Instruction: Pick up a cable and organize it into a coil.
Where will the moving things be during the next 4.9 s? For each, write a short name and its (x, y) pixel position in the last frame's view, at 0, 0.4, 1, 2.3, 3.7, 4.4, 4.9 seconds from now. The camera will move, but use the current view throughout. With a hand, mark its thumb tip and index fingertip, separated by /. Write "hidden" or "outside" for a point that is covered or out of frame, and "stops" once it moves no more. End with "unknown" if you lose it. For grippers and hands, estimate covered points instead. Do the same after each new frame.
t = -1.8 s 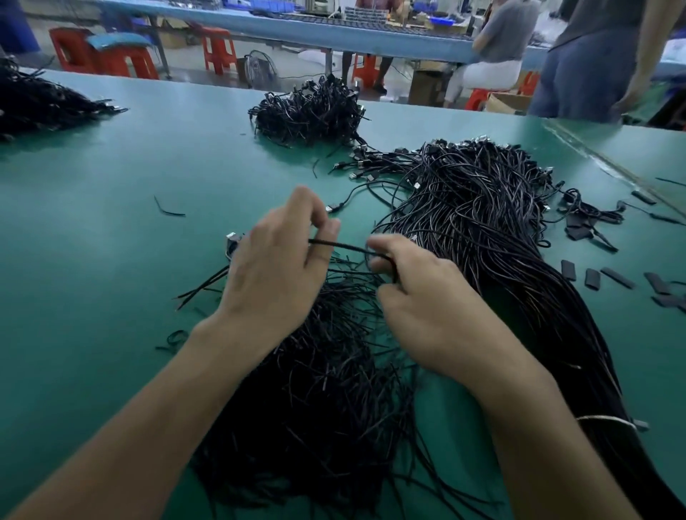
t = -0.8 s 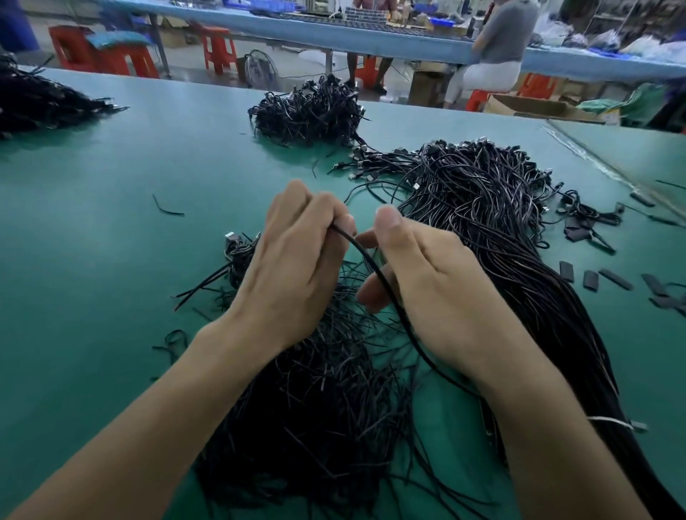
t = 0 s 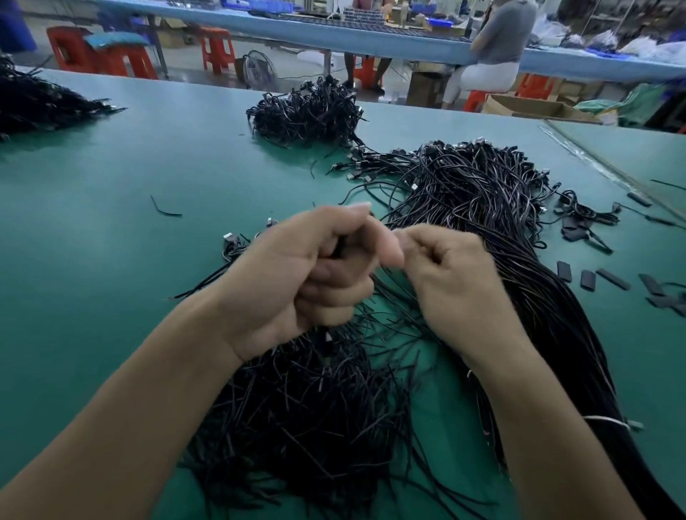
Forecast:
black USB cable: (345, 244) (322, 273) (351, 266) (318, 234) (357, 295) (350, 249) (327, 232)
left hand: (369, 209)/(393, 261) (314, 188)/(364, 191) (376, 220)/(368, 293) (306, 161)/(352, 174) (375, 229)/(378, 278) (350, 207)/(337, 274) (322, 190)/(300, 262)
right hand: (392, 232)/(377, 254) (341, 293)/(351, 325) (364, 232)/(378, 256) (338, 270)/(335, 303) (361, 255)/(377, 255) (355, 256)/(373, 242) (361, 340)/(364, 329)

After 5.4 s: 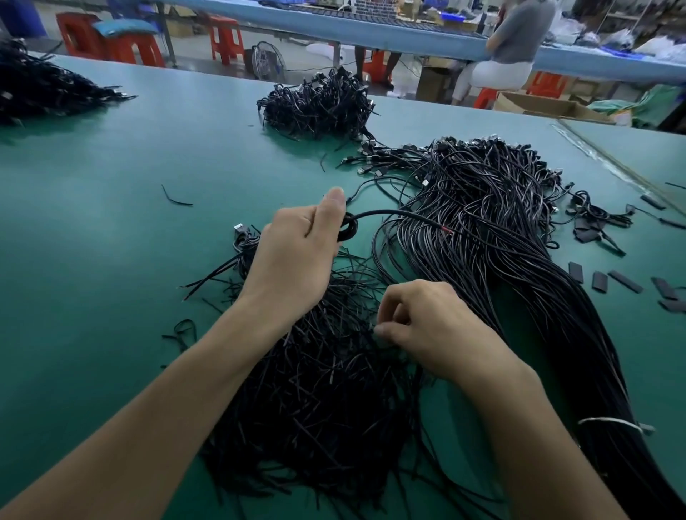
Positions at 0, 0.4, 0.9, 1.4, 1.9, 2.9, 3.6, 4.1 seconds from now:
black USB cable: (346, 227) (349, 228) (351, 225) (383, 237) (353, 217) (377, 283) (369, 276) (392, 239)
black twist tie: hidden hidden (379, 254) (338, 202) (316, 197) (378, 274) (372, 262) (409, 223)
left hand: (340, 185)/(321, 258) (341, 187)/(335, 254) (342, 182)/(333, 252) (382, 183)/(400, 237) (337, 175)/(364, 241) (400, 311)/(391, 309) (389, 291)/(399, 314) (404, 247)/(409, 232)
right hand: (371, 326)/(379, 328) (385, 342)/(377, 325) (380, 240)/(378, 241) (396, 216)/(398, 214) (345, 254)/(341, 245) (379, 275)/(385, 272) (378, 268)/(370, 256) (406, 222)/(420, 211)

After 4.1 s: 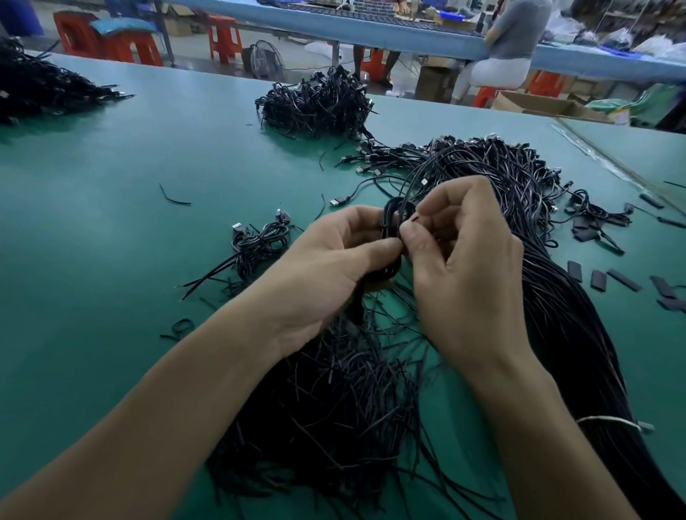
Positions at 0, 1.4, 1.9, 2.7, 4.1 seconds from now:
black USB cable: (391, 238) (392, 236) (382, 240) (382, 252) (394, 227)
black twist tie: (408, 222) (403, 231) (394, 226) hidden hidden
left hand: (403, 246)/(408, 231) (386, 234)/(403, 205) (372, 195)/(409, 215) (408, 206)/(399, 241) (405, 240)/(438, 194)
right hand: (405, 221)/(419, 209) (388, 234)/(416, 227) (396, 228)/(423, 229) (389, 235)/(416, 237) (393, 242)/(427, 241)

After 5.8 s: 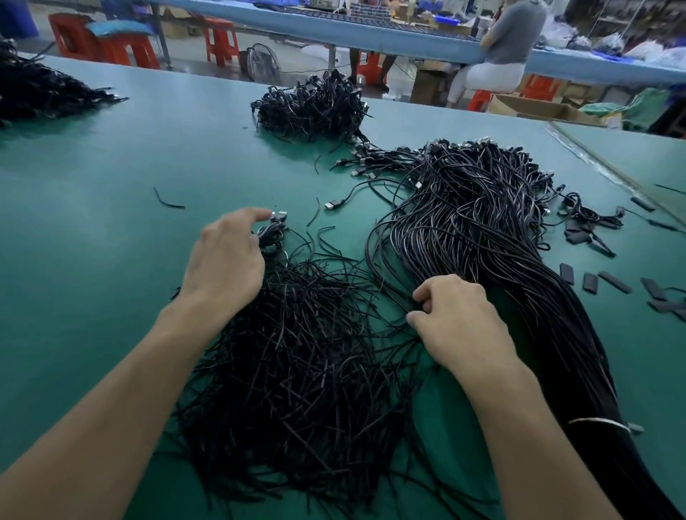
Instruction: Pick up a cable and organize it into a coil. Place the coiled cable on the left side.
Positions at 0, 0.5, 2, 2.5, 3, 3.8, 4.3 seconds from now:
black USB cable: (260, 234) hidden (247, 248) stops
black USB cable: hidden hidden (293, 254) (350, 205) (428, 217) (332, 213) (359, 253)
left hand: (249, 233)/(268, 207) (276, 244)/(269, 231) (310, 177)/(310, 212) (330, 189)/(328, 205) (383, 214)/(362, 294) (351, 206)/(380, 206) (383, 196)/(363, 277)
right hand: (411, 306)/(413, 289) (440, 303)/(443, 296) (316, 330)/(314, 217) (372, 213)/(365, 258) (513, 190)/(486, 219) (343, 280)/(353, 309) (399, 214)/(405, 250)

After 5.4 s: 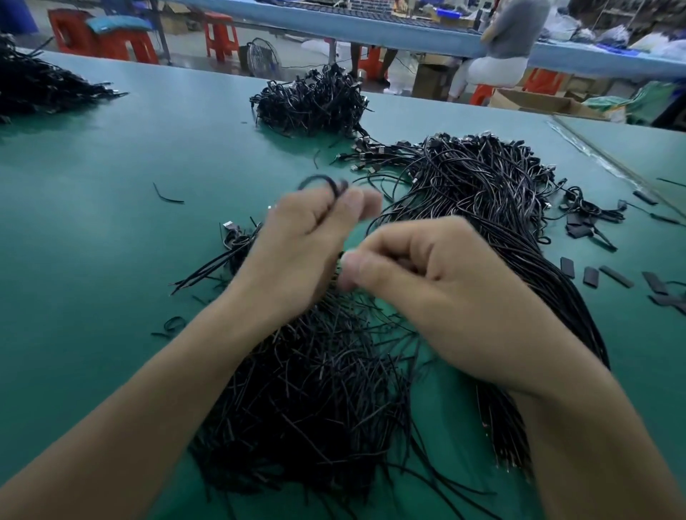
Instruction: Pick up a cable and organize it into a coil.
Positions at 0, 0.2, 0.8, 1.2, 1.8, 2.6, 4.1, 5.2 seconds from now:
black USB cable: (334, 204) (358, 248) (319, 209) (358, 256) (358, 282) (366, 265) (357, 225) (340, 257)
left hand: (351, 195)/(374, 217) (388, 211)/(403, 270) (317, 145)/(351, 149) (383, 196)/(375, 279) (390, 213)/(347, 267) (377, 198)/(362, 290) (354, 179)/(347, 263) (359, 225)/(332, 264)
right hand: (340, 261)/(345, 297) (397, 201)/(399, 226) (337, 260)/(334, 285) (367, 215)/(373, 246) (369, 251)/(391, 249) (372, 227)/(390, 227) (397, 218)/(398, 227) (340, 233)/(331, 233)

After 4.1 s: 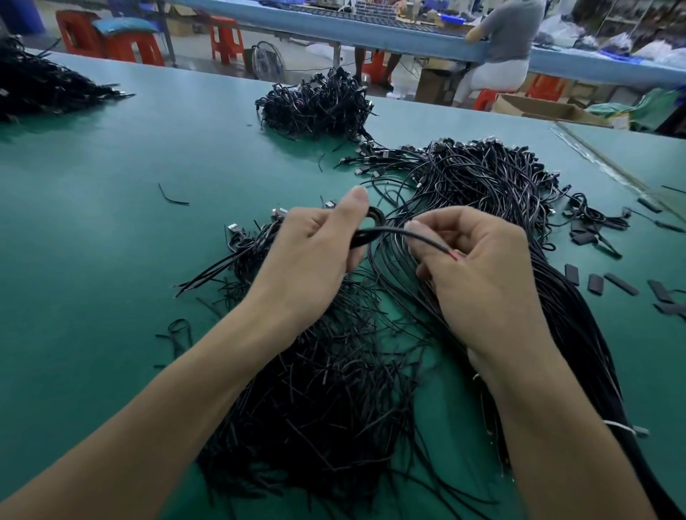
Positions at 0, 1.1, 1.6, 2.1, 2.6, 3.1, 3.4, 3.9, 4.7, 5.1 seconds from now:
black USB cable: (364, 231) (346, 261) (378, 288) (372, 279) (373, 247) (414, 223) (410, 236) (361, 240) (423, 219) (380, 249)
black twist tie: hidden hidden (370, 265) (367, 267) (387, 226) (379, 230) (374, 232) (366, 235) hidden hidden
left hand: (362, 185)/(354, 268) (365, 230)/(339, 269) (426, 363)/(405, 323) (408, 326)/(399, 324) (384, 219)/(398, 240) (396, 228)/(427, 210) (408, 216)/(414, 228) (365, 208)/(345, 203) (406, 249)/(419, 252) (382, 203)/(407, 225)
right hand: (404, 224)/(405, 233) (348, 239)/(339, 238) (374, 266)/(376, 262) (367, 253)/(364, 260) (396, 221)/(391, 221) (413, 223)/(397, 233) (416, 215)/(403, 224) (367, 238)/(360, 243) (417, 217)/(410, 222) (384, 240)/(372, 237)

